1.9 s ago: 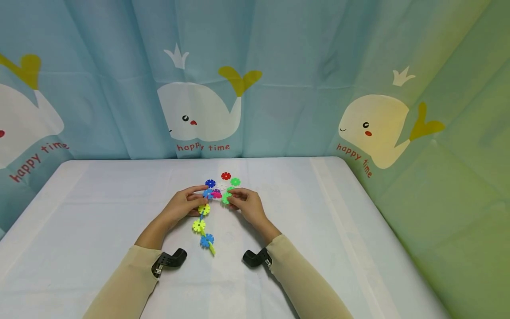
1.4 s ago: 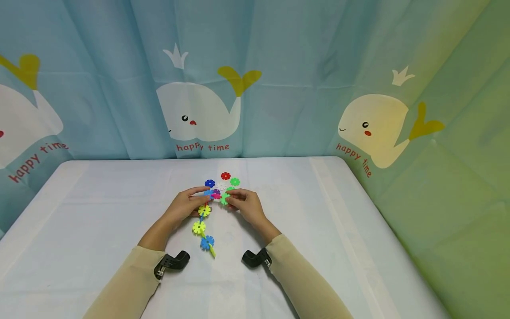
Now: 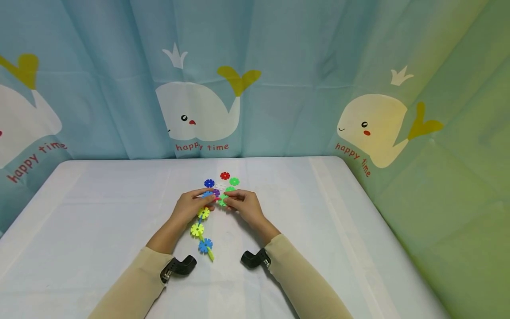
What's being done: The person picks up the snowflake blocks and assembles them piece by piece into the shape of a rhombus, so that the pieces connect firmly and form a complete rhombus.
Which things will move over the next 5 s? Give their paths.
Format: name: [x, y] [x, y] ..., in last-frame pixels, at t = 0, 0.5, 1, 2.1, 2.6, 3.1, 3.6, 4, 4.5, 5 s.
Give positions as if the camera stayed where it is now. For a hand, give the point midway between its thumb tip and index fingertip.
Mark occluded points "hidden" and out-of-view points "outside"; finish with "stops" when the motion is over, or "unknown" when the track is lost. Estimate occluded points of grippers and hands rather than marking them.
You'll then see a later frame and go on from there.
green snowflake block: [222, 200] [224, 199] [223, 199] [219, 194] [220, 193] [220, 193] [219, 191] [216, 191] [216, 193] [214, 195]
green snowflake block: [234, 182] [234, 182] [234, 182] [234, 182] [234, 181] [235, 182] [238, 184] [236, 190] [232, 190] [230, 193]
left hand: [223, 193] [220, 193] [218, 194] [214, 193] [214, 193] [215, 193] [213, 193] [214, 195] [218, 195] [220, 192]
right hand: [234, 197] [236, 195] [236, 196] [248, 178] [244, 181] [246, 182] [249, 183] [248, 189] [245, 190] [242, 193]

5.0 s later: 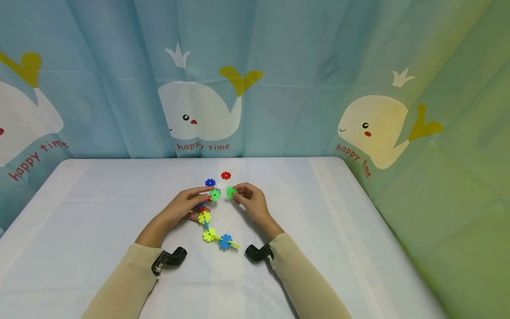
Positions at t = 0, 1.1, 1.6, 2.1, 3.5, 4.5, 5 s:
green snowflake block: [215, 195] [218, 200] [219, 200] [218, 202] [214, 201] [202, 200] [202, 200]
green snowflake block: [231, 192] [226, 196] [225, 198] [224, 200] [222, 198] [207, 193] [206, 194]
left hand: [221, 192] [227, 197] [228, 199] [228, 200] [223, 197] [212, 193] [212, 195]
right hand: [243, 193] [238, 197] [237, 199] [235, 201] [239, 196] [243, 190] [241, 193]

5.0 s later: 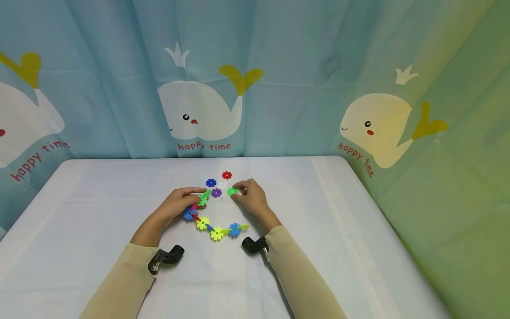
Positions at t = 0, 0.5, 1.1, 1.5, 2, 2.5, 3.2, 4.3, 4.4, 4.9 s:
multicolored chain of snowflake blocks: [206, 225] [206, 227] [207, 227] [207, 228] [207, 228] [206, 230] [205, 231] [204, 233] [203, 233] [196, 231]
green snowflake block: [202, 200] [203, 201] [207, 203] [207, 204] [208, 204] [207, 207] [206, 209] [202, 210] [201, 210] [193, 208]
green snowflake block: [206, 194] [207, 195] [211, 198] [213, 198] [214, 199] [213, 202] [212, 204] [208, 205] [205, 204] [198, 202]
green snowflake block: [233, 191] [231, 192] [227, 192] [225, 191] [221, 194] [219, 196] [217, 199] [213, 198] [211, 197] [204, 195]
left hand: [213, 195] [216, 192] [221, 195] [222, 195] [223, 196] [224, 198] [223, 198] [220, 197] [218, 197] [211, 195]
right hand: [242, 193] [242, 190] [238, 189] [235, 188] [231, 190] [230, 193] [228, 196] [231, 194] [234, 192] [230, 190]

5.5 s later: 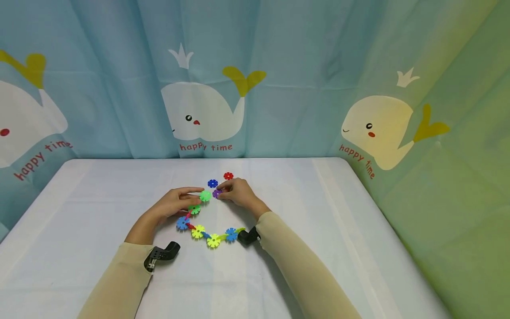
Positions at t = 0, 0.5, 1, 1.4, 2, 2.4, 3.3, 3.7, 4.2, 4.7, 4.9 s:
multicolored chain of snowflake blocks: [198, 232] [199, 234] [201, 234] [207, 230] [212, 235] stops
green snowflake block: [195, 209] [195, 210] [196, 210] [198, 208] [204, 213] stops
green snowflake block: [200, 203] [201, 204] [201, 204] [201, 202] [209, 206] [211, 205] stops
green snowflake block: [206, 196] [206, 197] [205, 197] [204, 195] [213, 198] [215, 198] [218, 200] stops
purple snowflake block: [218, 193] [220, 195] [226, 197] [230, 197] [227, 197] stops
left hand: [212, 195] [213, 197] [213, 196] [214, 195] [222, 197] [224, 198] stops
right hand: [227, 194] [230, 195] [237, 194] [241, 196] [238, 196] [238, 197] [237, 198] stops

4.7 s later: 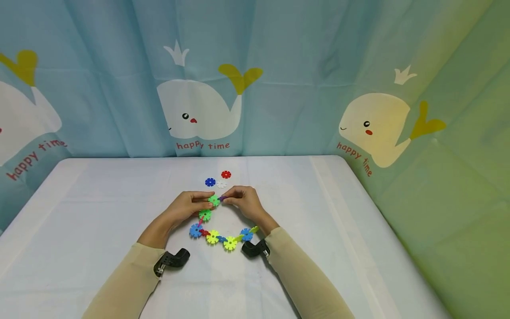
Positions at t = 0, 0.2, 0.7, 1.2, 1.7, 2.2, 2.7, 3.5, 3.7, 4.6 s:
green snowflake block: [210, 208] [209, 208] [209, 208] [201, 207] [199, 206] [199, 206] [200, 206] [202, 206] stops
green snowflake block: [214, 201] [214, 201] [214, 201] [204, 199] [202, 198] [203, 198] [203, 198] [207, 199] stops
purple snowflake block: [222, 198] [222, 198] [222, 198] [212, 194] [210, 194] [211, 194] [211, 194] [214, 194] stops
left hand: [224, 200] [224, 200] [224, 200] [215, 197] [213, 196] [213, 196] [213, 196] [219, 193] [221, 193] [223, 194]
right hand: [232, 199] [232, 200] [232, 198] [237, 191] [233, 182] [231, 183] [236, 187] [239, 190] [237, 190] [234, 189]

